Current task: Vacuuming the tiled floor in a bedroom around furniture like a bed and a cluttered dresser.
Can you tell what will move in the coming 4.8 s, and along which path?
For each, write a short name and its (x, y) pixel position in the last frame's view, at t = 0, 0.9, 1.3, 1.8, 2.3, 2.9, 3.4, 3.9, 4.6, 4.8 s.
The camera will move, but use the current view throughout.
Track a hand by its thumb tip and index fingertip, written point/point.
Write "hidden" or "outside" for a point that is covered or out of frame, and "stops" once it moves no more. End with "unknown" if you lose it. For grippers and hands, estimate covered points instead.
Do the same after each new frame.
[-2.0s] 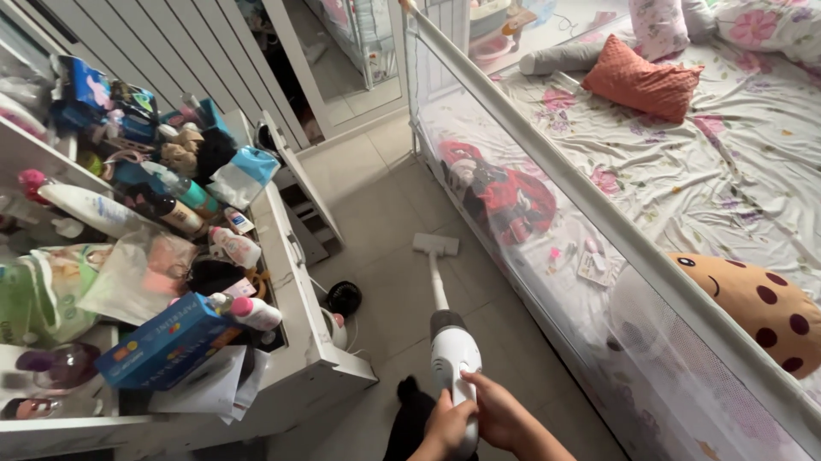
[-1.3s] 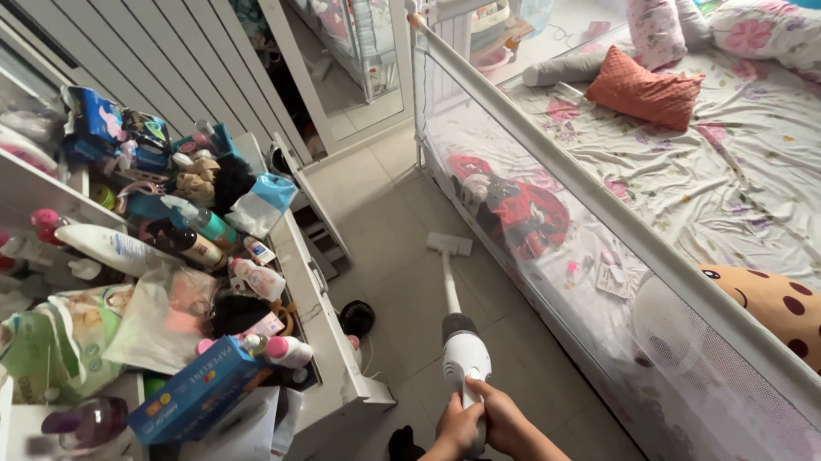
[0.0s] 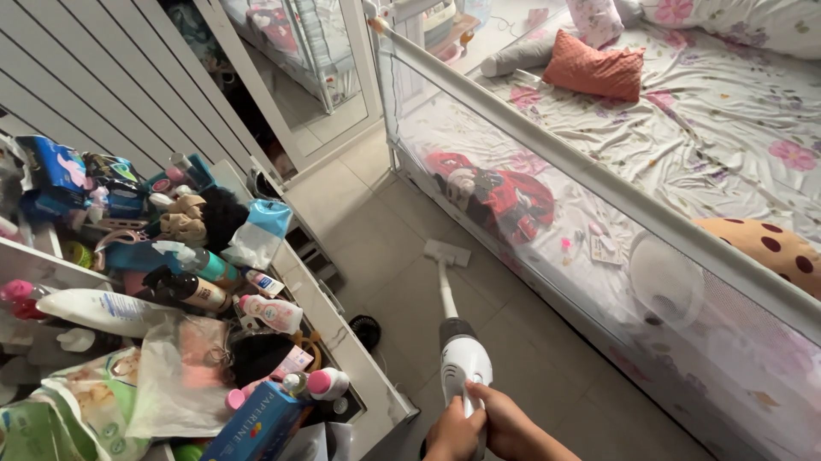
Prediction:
white stick vacuum cleaner: (459, 342) (458, 355) (452, 352) (459, 325) (455, 301) (455, 283) (445, 285) (449, 300) (484, 356) (491, 366)
left hand: (480, 412)/(468, 408) (474, 435)/(467, 427) (467, 432)/(454, 432) (471, 399)/(456, 401) (466, 369)/(449, 372) (469, 346)/(451, 351) (451, 346)/(438, 351) (457, 365)/(444, 370) (510, 431)/(506, 431) (522, 442)/(519, 441)
right hand: (474, 387)/(470, 401) (475, 402)/(468, 418) (472, 394)/(451, 411) (478, 366)/(459, 381) (470, 336)/(454, 350) (468, 310)/(451, 331) (451, 314)/(435, 333) (456, 330)/(446, 348) (501, 390)/(496, 402) (512, 401)/(504, 411)

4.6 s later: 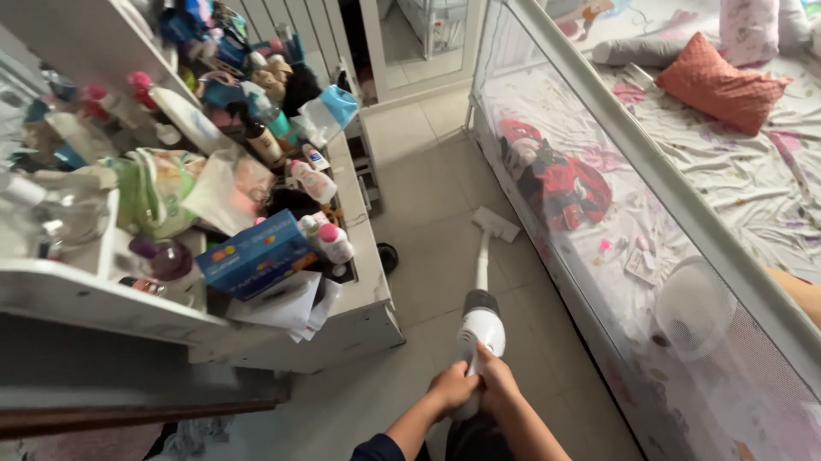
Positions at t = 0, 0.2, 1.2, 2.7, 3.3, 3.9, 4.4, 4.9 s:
white stick vacuum cleaner: (481, 311) (484, 321) (516, 297) (543, 297) (521, 280) (502, 264) (497, 238) (516, 228)
left hand: (476, 378)/(473, 379) (482, 390)/(481, 391) (527, 345)/(515, 351) (572, 362)/(553, 353) (552, 348)/(531, 339) (539, 327)/(524, 317) (546, 296)/(510, 269) (551, 294)/(532, 263)
right hand: (483, 345)/(475, 357) (489, 357)/(479, 366) (524, 335)/(511, 344) (567, 358)/(557, 367) (547, 338)/(541, 346) (524, 317)/(518, 325) (510, 268)/(506, 276) (534, 258)/(528, 266)

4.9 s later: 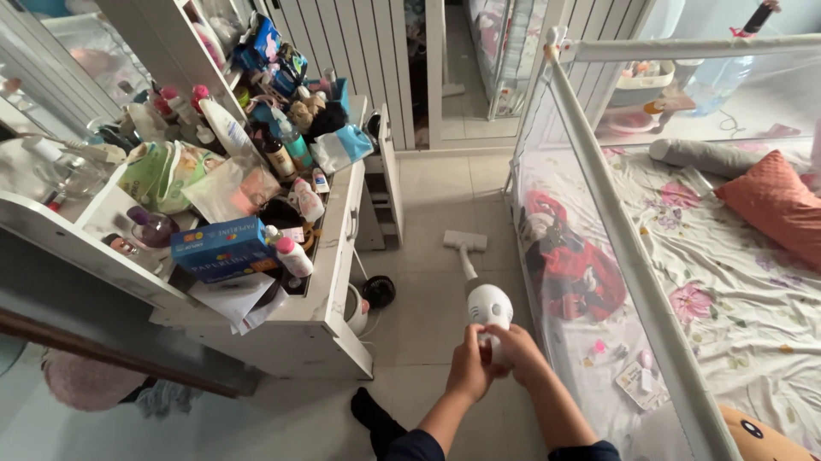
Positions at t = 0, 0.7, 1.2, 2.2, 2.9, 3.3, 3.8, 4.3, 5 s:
white stick vacuum cleaner: (484, 293) (491, 309) (493, 318) (481, 332) (478, 330) (479, 328) (490, 361) (502, 384) (493, 345)
left hand: (496, 368)/(486, 331) (527, 409)/(520, 331) (532, 415)/(516, 340) (483, 332)/(462, 328) (479, 320)/(465, 322) (480, 322)/(469, 326) (486, 351)/(463, 359) (497, 369)/(489, 383) (482, 325)/(490, 354)
right hand: (493, 328)/(490, 334) (503, 361)/(504, 352) (500, 378)/(507, 364) (482, 413)/(488, 390) (476, 415)/(482, 395) (476, 405)/(483, 388) (490, 440)/(495, 427) outside/(509, 454) (496, 397)/(493, 395)

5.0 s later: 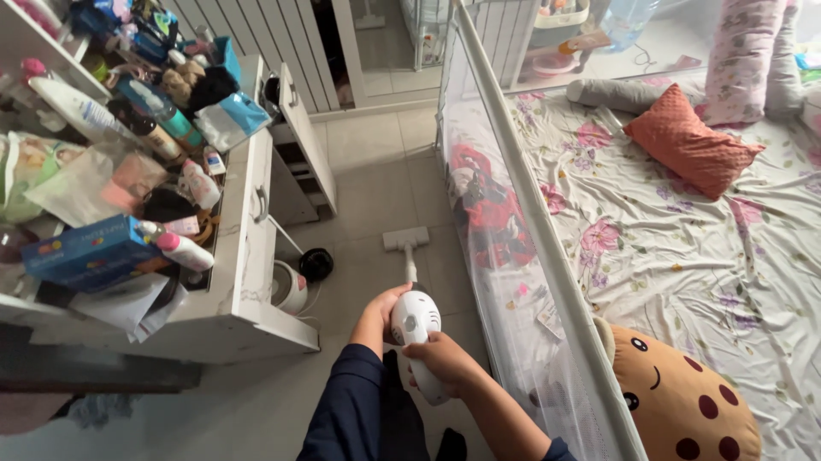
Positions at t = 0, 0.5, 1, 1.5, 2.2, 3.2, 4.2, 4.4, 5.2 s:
white stick vacuum cleaner: (414, 301) (396, 268) (394, 250) (391, 229) (411, 243) (410, 215) (421, 171) stops
left hand: (409, 282)/(419, 309) (394, 253)/(402, 282) (391, 236)/(400, 259) (371, 228)/(396, 237) (398, 242)/(418, 259) (398, 218)/(408, 227) (405, 174)/(427, 192) (402, 178)/(419, 195) (399, 187)/(412, 196)
right hand: (410, 351)/(410, 350) (386, 301)/(391, 303) (382, 275)/(388, 277) (387, 256)/(386, 263) (413, 290)/(433, 266) (414, 260)/(422, 232) (432, 211)/(431, 188) (430, 207)/(430, 184) (428, 205)/(429, 182)

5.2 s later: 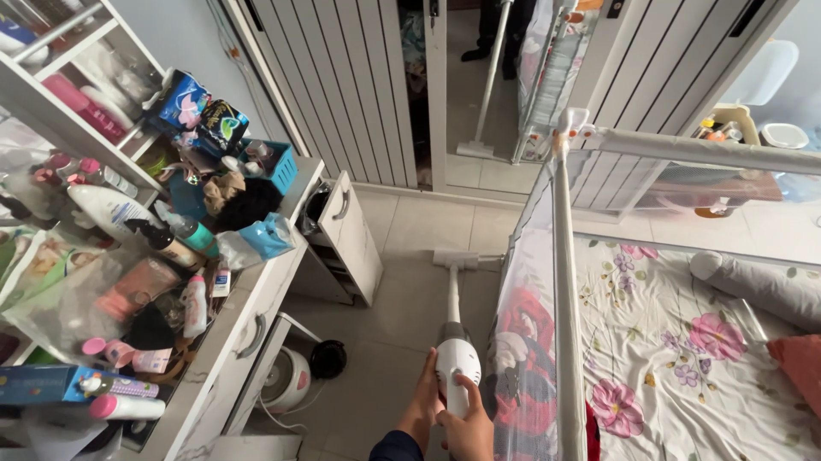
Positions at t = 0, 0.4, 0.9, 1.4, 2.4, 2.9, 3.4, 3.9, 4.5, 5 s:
white stick vacuum cleaner: (455, 343) (454, 345) (442, 360) (414, 407) (421, 418) (432, 394) (440, 362) (440, 355) (429, 385) (415, 435)
left hand: (429, 351)/(446, 356) (425, 369)/(442, 373) (424, 415)/(422, 404) outside outside outside (456, 460)/(436, 442) (454, 451)/(436, 437) outside outside
right hand: (444, 421)/(459, 378) (442, 421)/(456, 380) (424, 428)/(448, 417) outside/(426, 458) outside/(429, 420) (418, 455)/(441, 396) (429, 411)/(451, 360) (449, 398)/(450, 351) (447, 417)/(445, 373) outside/(437, 420)

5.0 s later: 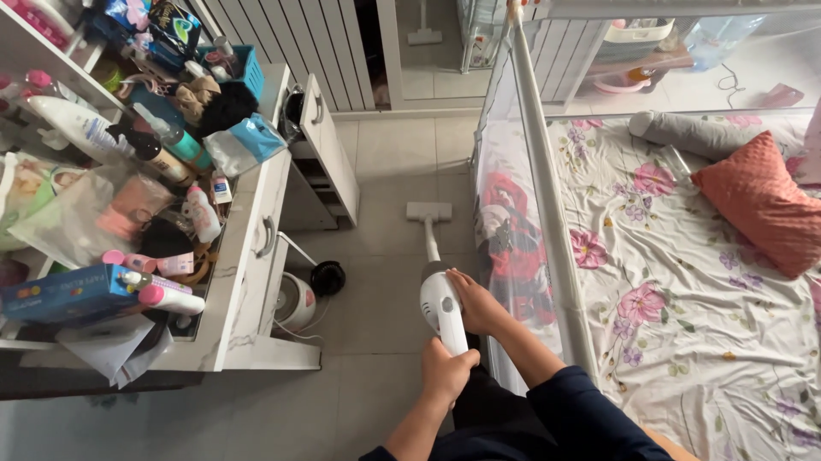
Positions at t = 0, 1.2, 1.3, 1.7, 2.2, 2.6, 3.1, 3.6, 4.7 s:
white stick vacuum cleaner: (436, 279) (441, 265) (442, 261) (442, 244) (443, 232) (439, 236) (438, 271) (433, 298) (446, 257)
left hand: (473, 356)/(459, 356) (479, 343)/(467, 340) (480, 340)/(463, 335) (477, 316)/(457, 309) (474, 302)/(459, 297) (466, 308)/(440, 282) (467, 349)/(439, 316) (460, 379)/(431, 345) (471, 331)/(446, 298)
right hand: (454, 312)/(450, 271) (448, 313)/(460, 259) (448, 310)/(460, 256) (454, 287)/(456, 240) (459, 271)/(457, 229) (457, 270)/(453, 234) (453, 308)/(454, 268) (450, 338)/(454, 293) (464, 296)/(469, 258)

